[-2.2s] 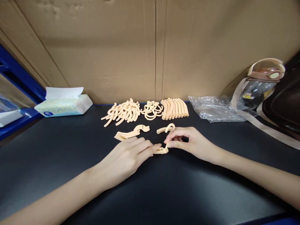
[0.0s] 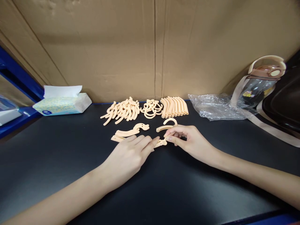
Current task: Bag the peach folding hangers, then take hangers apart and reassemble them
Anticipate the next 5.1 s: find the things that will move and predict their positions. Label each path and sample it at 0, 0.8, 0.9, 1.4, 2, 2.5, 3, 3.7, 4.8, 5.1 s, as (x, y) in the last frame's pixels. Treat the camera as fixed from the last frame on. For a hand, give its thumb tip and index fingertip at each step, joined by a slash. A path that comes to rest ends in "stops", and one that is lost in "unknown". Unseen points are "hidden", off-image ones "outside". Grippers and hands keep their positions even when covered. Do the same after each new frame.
peach hanger hook: (174, 122) (174, 122) (174, 122) (170, 123) (161, 131) (150, 123) (144, 122) (144, 122) (144, 123) (137, 125)
long peach hanger arm: (157, 144) (158, 144) (158, 144) (150, 150) (136, 169) (128, 162) (125, 163) (124, 164) (127, 165) (126, 166)
long peach hanger arm: (165, 128) (165, 128) (165, 128) (165, 128) (165, 128) (174, 127) (173, 127) (169, 140) (169, 146) (169, 147)
left hand: (151, 147)/(158, 139) (152, 147)/(158, 141) (152, 148)/(158, 140) (152, 152)/(157, 148) (160, 158)/(155, 162) (155, 143)/(149, 151) (149, 141)/(149, 142) (148, 139)/(151, 143) (154, 145)/(152, 139) (153, 145)/(149, 144)
right hand: (167, 137)/(165, 141) (166, 137)/(164, 141) (166, 137)/(164, 141) (163, 138)/(160, 141) (163, 149)/(152, 144) (171, 129)/(164, 122) (170, 130)/(168, 127) (174, 136)/(163, 137) (166, 148)/(177, 153) (166, 149)/(177, 154)

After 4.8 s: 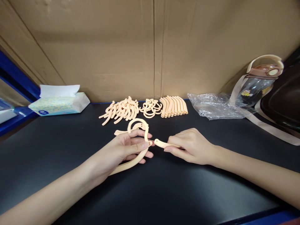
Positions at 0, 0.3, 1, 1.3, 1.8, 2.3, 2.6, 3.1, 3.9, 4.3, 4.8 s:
peach hanger hook: (143, 122) (137, 125) (134, 124) (135, 123) (144, 135) (148, 132) (144, 127) (147, 128) (146, 122) (147, 126) (149, 126)
long peach hanger arm: (127, 166) (126, 166) (122, 169) (121, 170) (115, 178) (117, 177) (121, 184) (132, 200) (129, 167) (125, 168) (125, 167)
long peach hanger arm: (169, 146) (169, 146) (169, 147) (169, 147) (172, 152) (163, 180) (163, 177) (159, 178) (162, 151) stops
left hand: (154, 144)/(152, 139) (153, 144)/(149, 143) (144, 131)/(144, 139) (147, 134)/(148, 129) (163, 158)/(154, 150) (164, 151)/(162, 157) (158, 141)/(161, 148) (162, 143)/(159, 158) (153, 138)/(156, 145) (155, 141)/(153, 143) (153, 143)/(154, 145)
right hand: (165, 148)/(177, 153) (166, 149)/(177, 153) (165, 150)/(176, 153) (166, 151)/(177, 153) (171, 151)/(157, 141) (163, 183)/(145, 167) (164, 172)/(148, 162) (163, 175)/(145, 165) (165, 153)/(165, 153) (163, 153)/(163, 150) (162, 155)/(161, 150)

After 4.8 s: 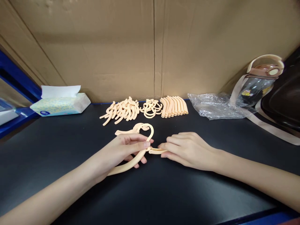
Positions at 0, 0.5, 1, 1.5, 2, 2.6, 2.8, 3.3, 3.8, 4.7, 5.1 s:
peach hanger hook: (150, 126) (151, 128) (151, 126) (155, 125) (155, 126) (157, 127) stops
long peach hanger arm: (126, 167) (127, 167) (131, 166) (132, 163) (142, 154) (142, 155) (143, 155) (143, 154) (143, 154) (143, 155) (144, 160)
long peach hanger arm: (161, 151) (160, 154) (159, 155) (159, 155) (162, 153) (163, 153) (165, 152) (166, 149) (168, 136) (163, 132) (163, 131)
left hand: (154, 143)/(154, 145) (157, 145)/(151, 151) (157, 146)/(148, 151) (153, 143)/(148, 160) (155, 153)/(149, 155) (154, 153)/(150, 157) (154, 155)/(146, 161) (154, 154)/(138, 162) (154, 154)/(139, 162) (154, 154)/(146, 162) (154, 162)/(150, 161)
right hand: (162, 155)/(162, 150) (162, 158)/(162, 152) (163, 159)/(157, 155) (161, 158)/(157, 159) (162, 156)/(159, 158) (162, 156)/(160, 155) (162, 157)/(162, 155) (164, 154)/(165, 150) (164, 148)/(164, 144) (163, 153)/(157, 142) (163, 150)/(161, 142)

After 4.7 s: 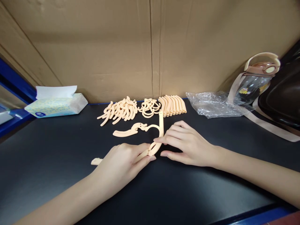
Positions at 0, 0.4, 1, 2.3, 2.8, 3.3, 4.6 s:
peach hanger hook: (157, 128) (156, 127) (164, 125) (167, 130) (169, 131) (169, 131) (165, 128)
long peach hanger arm: (142, 155) (143, 160) (153, 154) (165, 146) (168, 144) (168, 144) (164, 144)
long peach hanger arm: (161, 132) (161, 131) (166, 124) (168, 129) (168, 129) (169, 129) (166, 124)
notched peach hanger extension: (130, 131) (130, 131) (130, 131) (130, 131) (130, 131) (132, 130) (144, 140)
left hand: (152, 154)/(145, 162) (153, 162)/(149, 161) (152, 158)/(154, 151) (150, 152)/(154, 143) (148, 152)/(157, 144) (136, 131)/(136, 127) (145, 140)/(143, 141)
right hand: (162, 153)/(155, 142) (161, 150)/(159, 142) (167, 132)/(172, 136) (180, 133)/(170, 126) (179, 130)/(171, 125) (181, 130)/(173, 126) (166, 143)/(166, 146)

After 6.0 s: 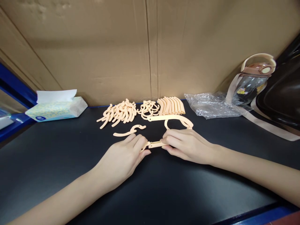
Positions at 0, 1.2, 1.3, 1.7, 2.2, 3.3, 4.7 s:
long peach hanger arm: (162, 144) (162, 148) (162, 148) (162, 149) (163, 148) (168, 153) (167, 154)
long peach hanger arm: (170, 117) (167, 120) (167, 120) (167, 121) (169, 119) (171, 117) (169, 124)
notched peach hanger extension: (144, 146) (146, 151) (146, 152) hidden hidden (122, 140) (152, 141)
left hand: (149, 148)/(142, 153) (153, 154)/(138, 155) (152, 153)/(138, 155) (152, 152)/(139, 156) (150, 154)/(151, 149) (144, 159)/(145, 165) (143, 155)/(152, 157)
right hand: (165, 146)/(167, 148) (162, 149)/(166, 152) (162, 150)/(167, 151) (163, 151)/(167, 152) (163, 152)/(166, 152) (171, 121)/(178, 128) (173, 126)/(175, 127)

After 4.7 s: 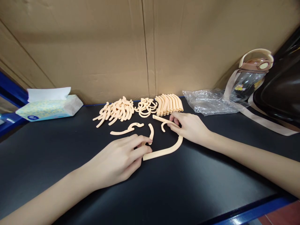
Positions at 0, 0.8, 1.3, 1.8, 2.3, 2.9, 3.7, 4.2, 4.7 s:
notched peach hanger extension: (150, 139) (150, 141) (156, 144) (160, 147) (162, 146) (163, 145) (162, 145) (159, 146) (158, 146)
left hand: (141, 154)/(150, 155) (153, 165)/(155, 147) (152, 167)/(161, 149) (150, 167)/(164, 156) (148, 164)/(166, 155) (143, 159)/(163, 154) (150, 159)/(161, 145) (148, 153)/(156, 140) (147, 153)/(157, 140)
right hand: (171, 124)/(173, 124) (170, 124)/(170, 120) (169, 123)/(169, 123) (169, 123)/(169, 123) (169, 123)/(169, 124) (168, 124)/(169, 124) (168, 125)/(169, 125) (167, 125)/(169, 125) (165, 122)/(168, 125)

